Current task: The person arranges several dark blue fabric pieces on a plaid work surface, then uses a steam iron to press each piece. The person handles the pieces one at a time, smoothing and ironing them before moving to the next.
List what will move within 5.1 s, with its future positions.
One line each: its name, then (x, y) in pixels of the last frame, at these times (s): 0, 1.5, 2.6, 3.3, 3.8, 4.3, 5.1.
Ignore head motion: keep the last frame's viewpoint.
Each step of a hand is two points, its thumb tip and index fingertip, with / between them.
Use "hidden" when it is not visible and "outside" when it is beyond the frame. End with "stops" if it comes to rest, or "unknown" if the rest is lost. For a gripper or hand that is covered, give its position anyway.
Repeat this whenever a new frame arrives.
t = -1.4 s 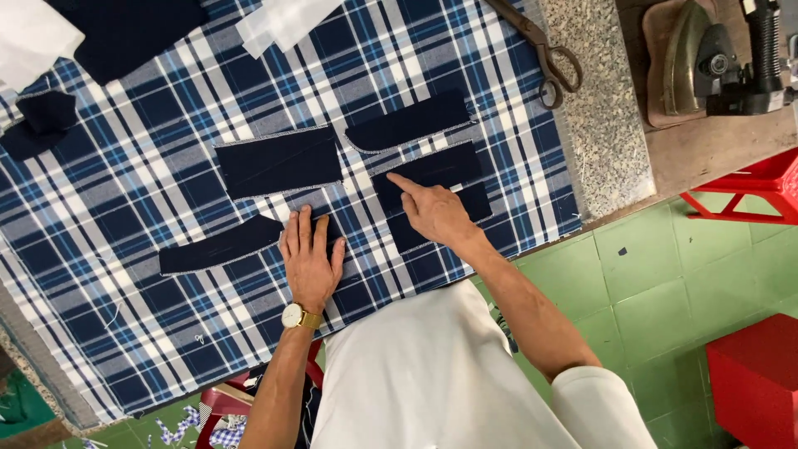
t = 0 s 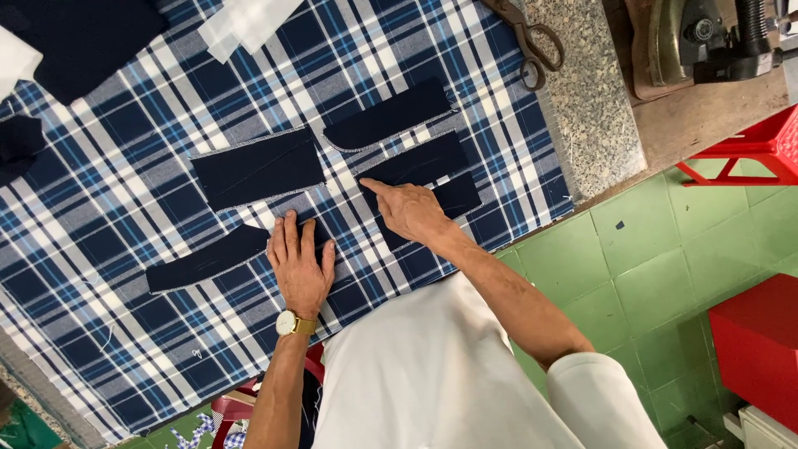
right hand: (381, 198)/(364, 181) (372, 203)/(360, 181) (375, 206)/(362, 189) (373, 204)/(360, 189) (385, 200)/(372, 184) (434, 191)/(422, 174) (482, 183)/(472, 165)

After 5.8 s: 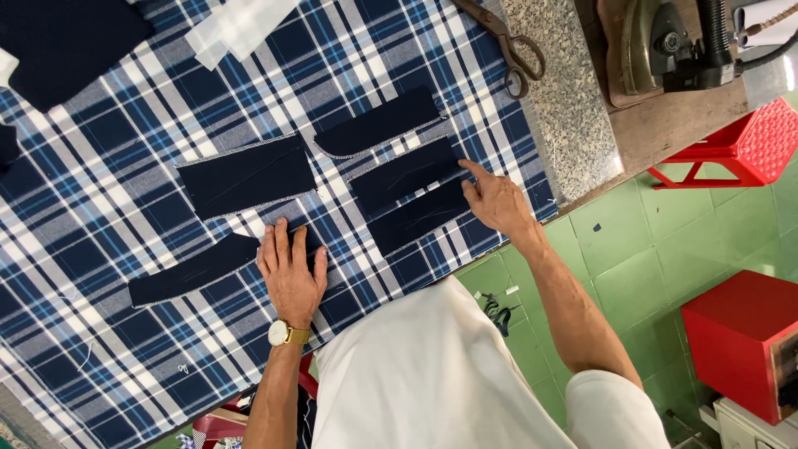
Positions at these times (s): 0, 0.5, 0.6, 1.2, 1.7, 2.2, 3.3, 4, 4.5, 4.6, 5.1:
left hand: (324, 245)/(303, 227) (323, 246)/(302, 227) (323, 245)/(303, 227) (323, 246)/(302, 227) (323, 246)/(302, 227) (323, 245)/(303, 226) (324, 246)/(304, 228) (322, 246)/(302, 228) (211, 270)/(178, 264) (173, 280)/(132, 281) (163, 285)/(150, 281)
right hand: (468, 187)/(462, 168) (419, 190)/(417, 173) (411, 186)/(410, 172) (414, 200)/(415, 172) (398, 217)/(388, 190) (370, 211)/(358, 189) (496, 173)/(495, 164) outside/(467, 436) unknown

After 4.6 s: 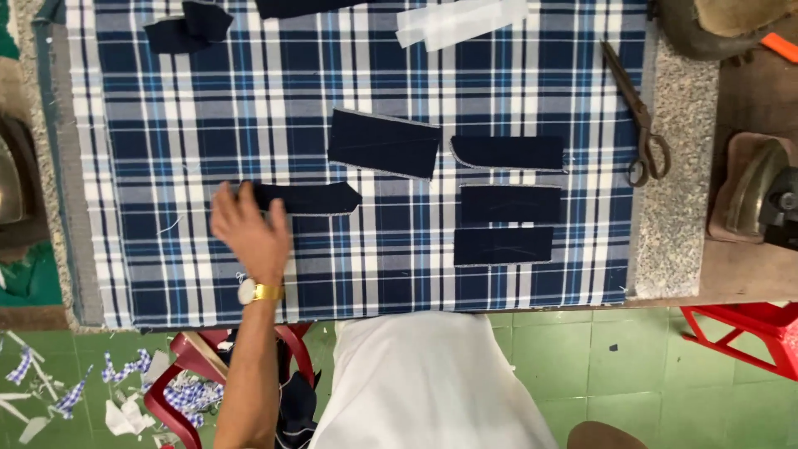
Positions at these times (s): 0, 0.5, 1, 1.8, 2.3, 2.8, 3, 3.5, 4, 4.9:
wide navy fabric piece with stitched edges: (384, 143) (384, 143) (383, 147) (386, 153) (389, 159) (316, 211) (319, 214) (327, 214) stops
curved navy fabric strip with pointed end: (302, 198) (299, 202) (288, 204) (288, 204) (288, 204) (283, 194) (277, 199) stops
left hand: (282, 198)/(254, 182) (270, 199)/(263, 190) (381, 157)/(363, 120) (381, 158)/(364, 144) (397, 175)/(382, 163) (303, 216)/(293, 198) (293, 204)/(297, 196) (323, 217)/(319, 183) (320, 205)/(329, 188) (327, 210)/(332, 190)
right hand: (588, 424)/(600, 414) (576, 230)/(591, 219) (582, 232)/(596, 222) (582, 231)/(595, 221) (579, 233)/(591, 223) stops

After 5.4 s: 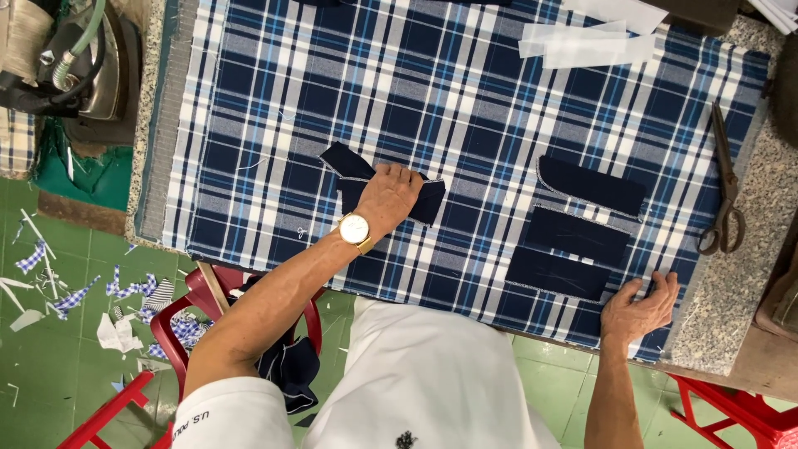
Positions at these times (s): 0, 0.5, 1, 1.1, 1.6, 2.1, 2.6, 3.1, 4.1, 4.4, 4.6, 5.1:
wide navy fabric piece with stitched edges: (394, 200) (394, 199) (394, 200) (394, 200) (395, 199) (395, 199) (396, 200) (395, 201) (394, 199) (406, 200) (412, 193) (524, 110)
curved navy fabric strip with pointed end: (364, 172) (363, 171) (365, 172) (365, 172) (364, 171) (365, 172) (364, 172) (365, 172) (363, 171) (361, 179) (361, 183) (526, 94)
left hand: (404, 194)/(412, 176) (403, 193)/(412, 176) (405, 191)/(412, 176) (405, 192)/(412, 176) (405, 191)/(412, 175) (404, 190)/(412, 176) (404, 190)/(412, 175) (404, 190)/(412, 175) (405, 191)/(412, 176) (402, 201)/(407, 186) (414, 197)/(415, 188) (532, 112)/(528, 99)

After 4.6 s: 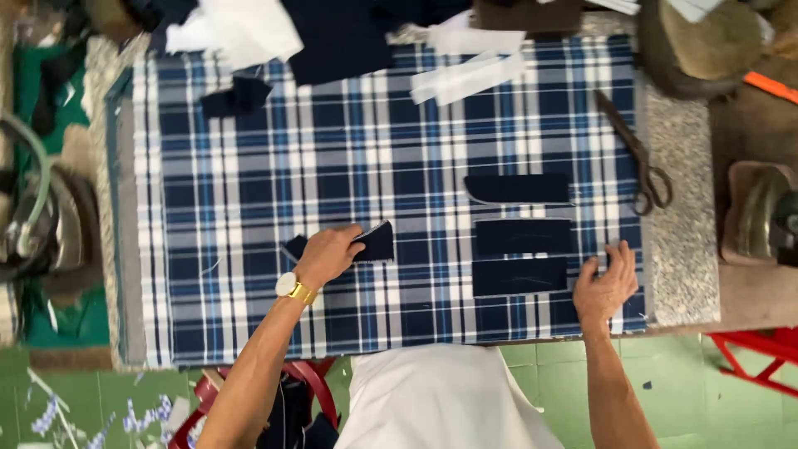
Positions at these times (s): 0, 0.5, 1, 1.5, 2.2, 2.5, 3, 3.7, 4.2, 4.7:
wide navy fabric piece with stitched edges: (364, 243) (428, 146) (410, 134) stops
curved navy fabric strip with pointed end: (309, 251) (416, 136) (392, 117) stops
small folded navy fabric scrap: (236, 97) (236, 97) (239, 98) (378, 103) hidden hidden hidden hidden hidden hidden
long navy fabric strip: hidden outside outside outside outside outside outside (460, 7) (518, 27) (513, 18)
left hand: (361, 248)/(361, 239) (428, 148)/(421, 138) (273, 105)/(245, 94) (402, 142)/(382, 110) (418, 208)/(408, 189) stops
right hand: (596, 259)/(607, 247) (599, 261)/(609, 250) (601, 259)/(613, 247) (600, 256)/(611, 246) (603, 259)/(613, 249) (605, 219)/(607, 211) (514, 62)/(511, 37) (521, 18)/outside (635, 10)/(629, 32) outside

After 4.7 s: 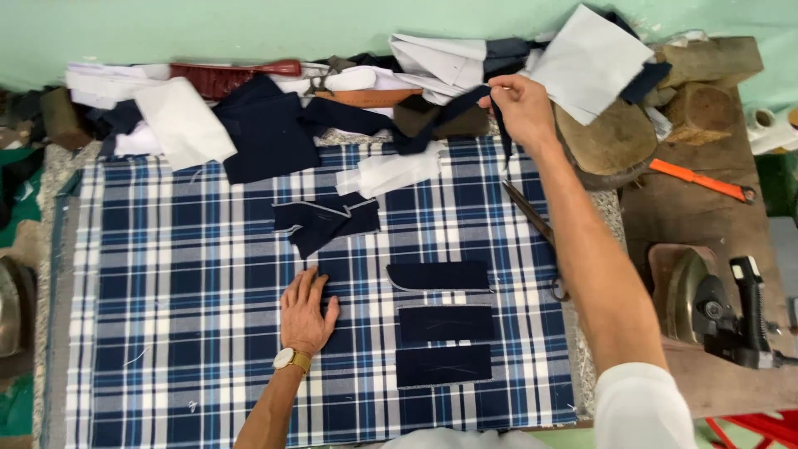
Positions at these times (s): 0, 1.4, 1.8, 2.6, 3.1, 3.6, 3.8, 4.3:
steam iron with black handle: (711, 309) (711, 309) (719, 297) (713, 349) (457, 335) (405, 295) (405, 293) (410, 298)
long navy fabric strip: (409, 132) hidden (401, 104) hidden hidden hidden hidden hidden
left hand: (336, 299)/(326, 277) (403, 312)/(390, 285) (448, 307)/(437, 274) (386, 309)/(378, 285) (363, 313)/(358, 294) (389, 361)/(374, 354) (427, 363)/(399, 362) (410, 355)/(381, 359)
right hand: (497, 87)/(488, 84) (548, 330)/(547, 320) (730, 307)/(749, 299) (710, 312)/(724, 321) (441, 328)/(457, 305) (362, 282)/(388, 268) (364, 284)/(392, 273) (379, 286)/(400, 279)

